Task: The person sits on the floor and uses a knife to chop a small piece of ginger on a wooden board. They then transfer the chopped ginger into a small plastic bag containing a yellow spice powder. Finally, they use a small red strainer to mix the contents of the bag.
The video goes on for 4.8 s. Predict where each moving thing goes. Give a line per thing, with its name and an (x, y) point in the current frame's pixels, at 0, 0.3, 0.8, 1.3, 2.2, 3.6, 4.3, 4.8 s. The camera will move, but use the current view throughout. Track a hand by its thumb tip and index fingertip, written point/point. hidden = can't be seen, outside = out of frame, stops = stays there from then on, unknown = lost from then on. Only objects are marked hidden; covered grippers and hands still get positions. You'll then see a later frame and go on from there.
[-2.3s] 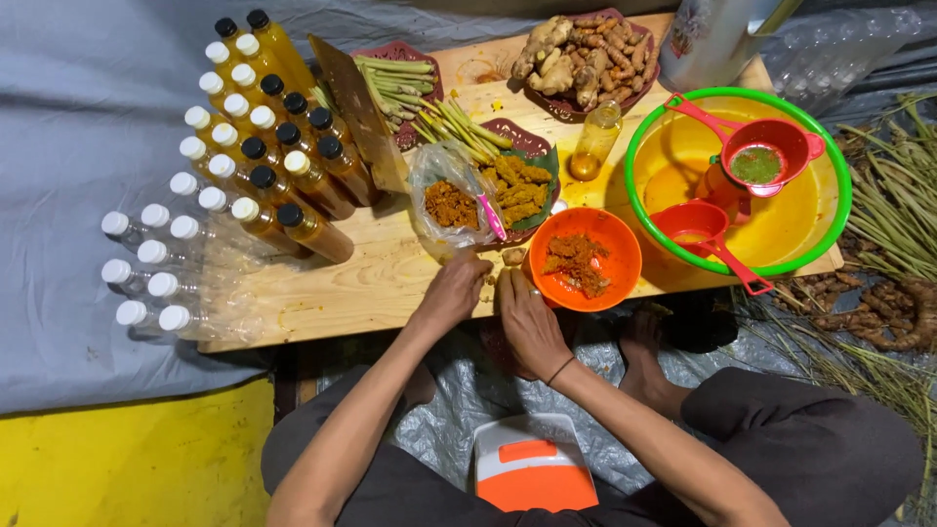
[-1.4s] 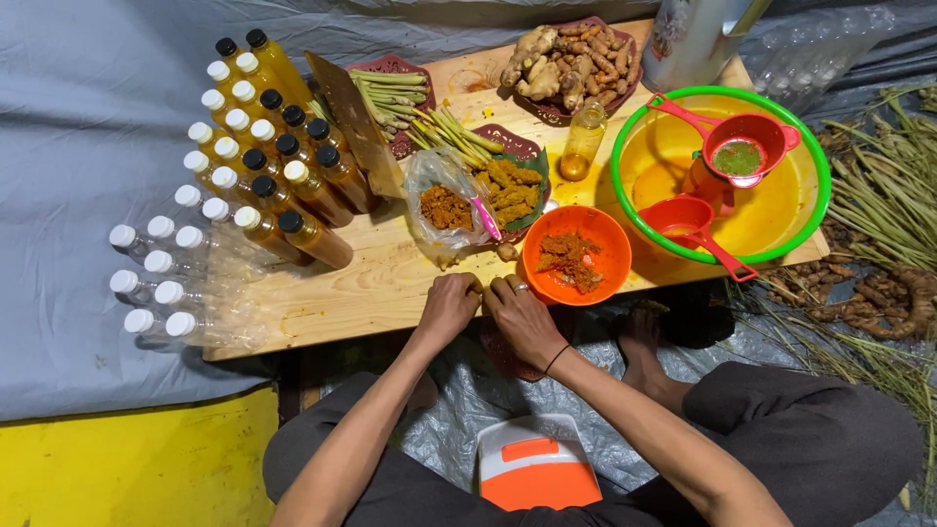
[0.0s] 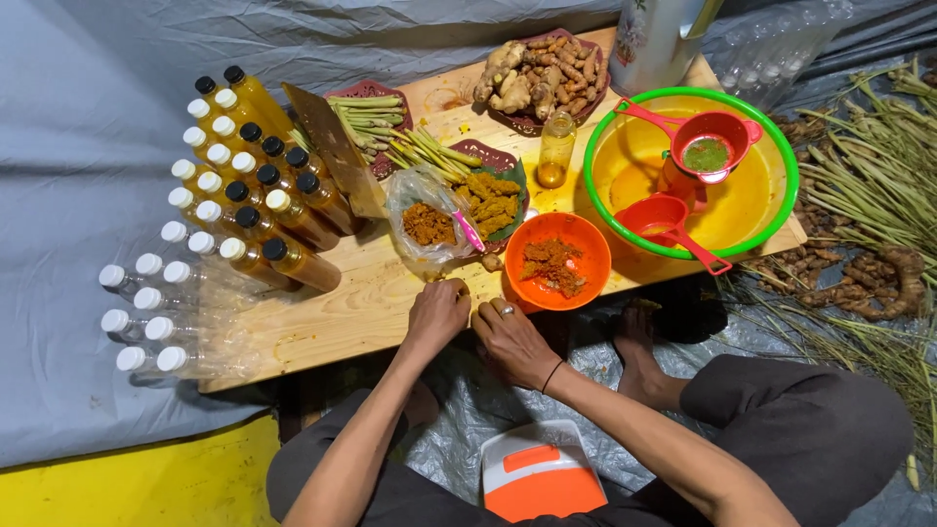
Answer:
left hand: (464, 300)/(466, 302) (471, 301)/(471, 304) (502, 275)/(501, 284) (508, 283)/(508, 291) (500, 282)/(500, 284) (507, 284)/(503, 283) (502, 277)/(499, 266) (506, 280)/(509, 269)
right hand: (486, 330)/(474, 316) (496, 352)/(498, 332) (560, 305)/(546, 299) (582, 274)/(582, 284) (532, 315)/(520, 315) (547, 280)/(542, 269) (552, 270)/(548, 260) (552, 288)/(545, 260)

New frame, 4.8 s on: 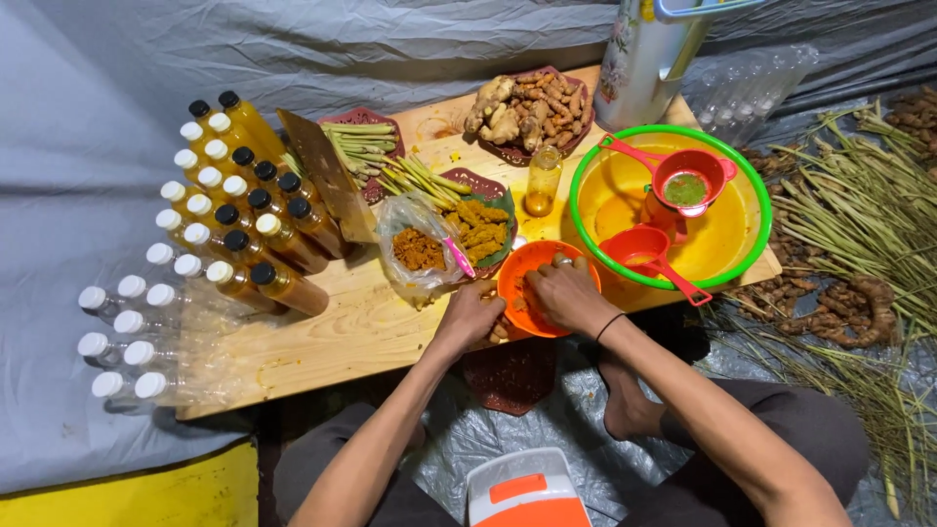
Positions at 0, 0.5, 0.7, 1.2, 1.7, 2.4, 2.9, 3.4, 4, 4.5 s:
orange plastic bowl: (549, 288) (550, 290) (547, 290) (547, 291) (524, 292) stops
clump of yellow turmeric pulp: hidden hidden hidden hidden hidden hidden (491, 227) (488, 224) (488, 227) (513, 233)
left hand: (500, 303)/(502, 292) (495, 303)/(498, 293) (496, 300)/(498, 287) (503, 305)/(506, 289) (484, 308)/(488, 298) (448, 280)/(450, 274) (447, 274)/(452, 267) (467, 255)/(471, 246) (468, 252)/(473, 243) (475, 252)/(469, 235)
right hand: (544, 312)/(537, 284) (535, 306)/(544, 291) (541, 300)/(544, 286) (550, 300)/(545, 282) (535, 288)/(532, 281) (534, 289)/(535, 289) (502, 234)/(490, 221) (495, 232)/(490, 224) (496, 232)/(499, 225) (520, 238)/(512, 226)

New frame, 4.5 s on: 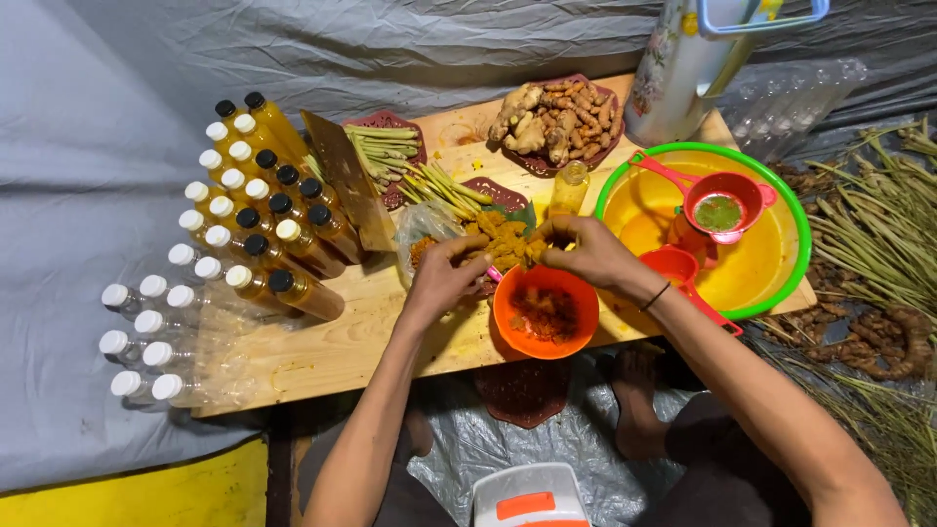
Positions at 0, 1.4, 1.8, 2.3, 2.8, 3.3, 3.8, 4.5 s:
clump of yellow turmeric pulp: (536, 249) (541, 285) (541, 292) (540, 293) (543, 293) (541, 294) (542, 295) (536, 287)
left hand: (495, 268)/(490, 249) (532, 297)/(531, 281) (535, 293)/(536, 283) (535, 298)/(535, 283) (531, 295)/(531, 284) (533, 293)/(532, 283) (534, 295)/(533, 284) (531, 292)/(528, 270)
right hand: (543, 254)/(534, 241) (549, 285)/(551, 271) (549, 303)/(544, 283) (554, 293)/(548, 286) (562, 285)/(558, 282) (556, 295)/(549, 287) (556, 297)/(551, 289) (545, 300)/(540, 279)

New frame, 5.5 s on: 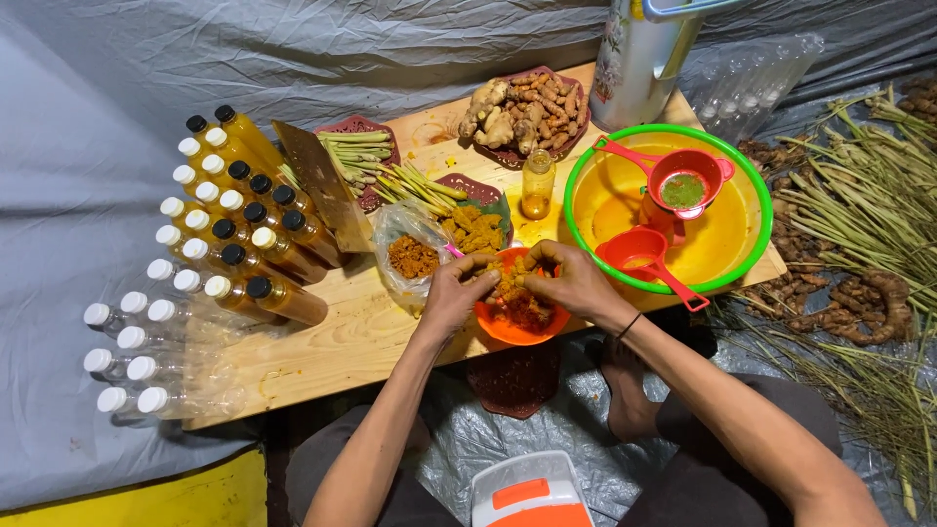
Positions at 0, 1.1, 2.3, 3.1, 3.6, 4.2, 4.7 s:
left hand: (497, 274)/(495, 258) (510, 289)/(509, 276) (508, 289)/(506, 266) (525, 297)/(518, 279) (510, 295)/(513, 276) stops
right hand: (526, 283)/(525, 270) (529, 282)/(524, 270) (523, 296)/(517, 274) (523, 302)/(530, 291) (527, 294)/(532, 282) (530, 290)/(530, 279) (527, 292)/(520, 282)

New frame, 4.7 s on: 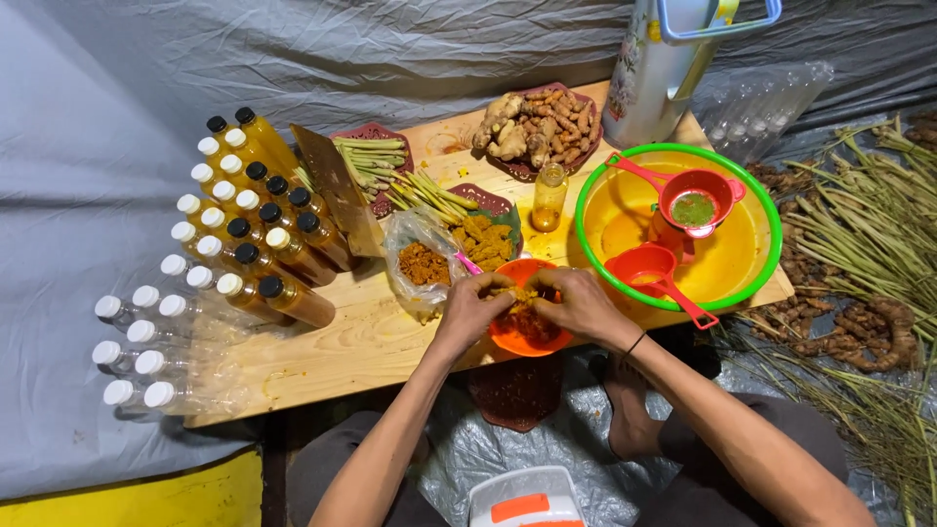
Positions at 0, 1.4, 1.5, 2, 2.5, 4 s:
left hand: (516, 302)/(515, 287) (514, 303)/(516, 287) (518, 304)/(518, 287) (513, 306)/(517, 290) (505, 304)/(515, 290) (471, 275)/(477, 267)
right hand: (536, 303)/(529, 292) (535, 300)/(534, 291) (532, 300)/(536, 294) (533, 301)/(533, 293) (538, 279)/(534, 273) (497, 243)/(500, 231)

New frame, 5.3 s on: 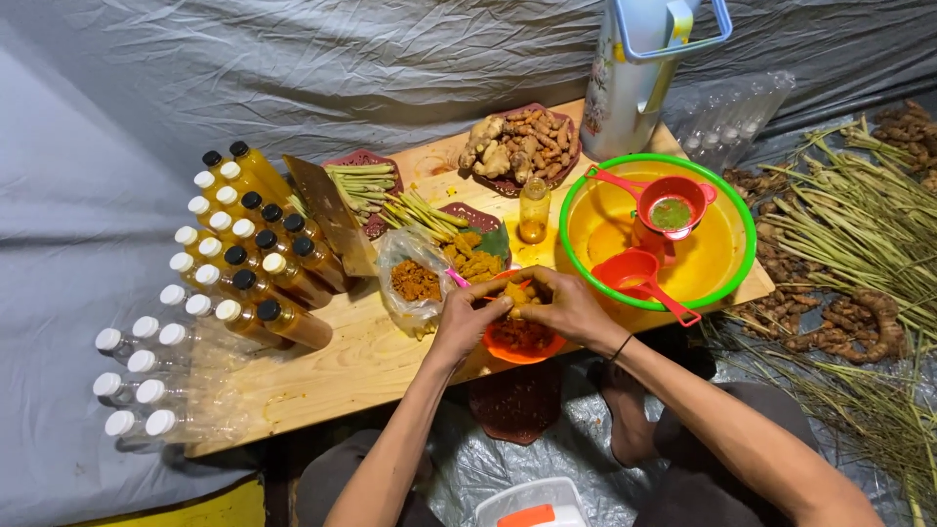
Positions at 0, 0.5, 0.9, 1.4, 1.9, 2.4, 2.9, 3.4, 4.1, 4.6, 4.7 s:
left hand: (514, 303)/(506, 280) (517, 321)/(505, 280) (509, 316)/(499, 286) (504, 311)/(506, 292) (515, 317)/(507, 291) (513, 304)/(506, 296) (507, 297)/(498, 286) (503, 290)/(501, 286) stops
right hand: (515, 317)/(515, 283) (518, 304)/(518, 289) (514, 317)/(506, 277) (516, 311)/(509, 286) (525, 302)/(516, 278) (509, 315)/(504, 282) (512, 314)/(501, 279) (514, 308)/(504, 289) (511, 309)/(503, 285) (520, 297)/(513, 283) (520, 300)/(511, 283)

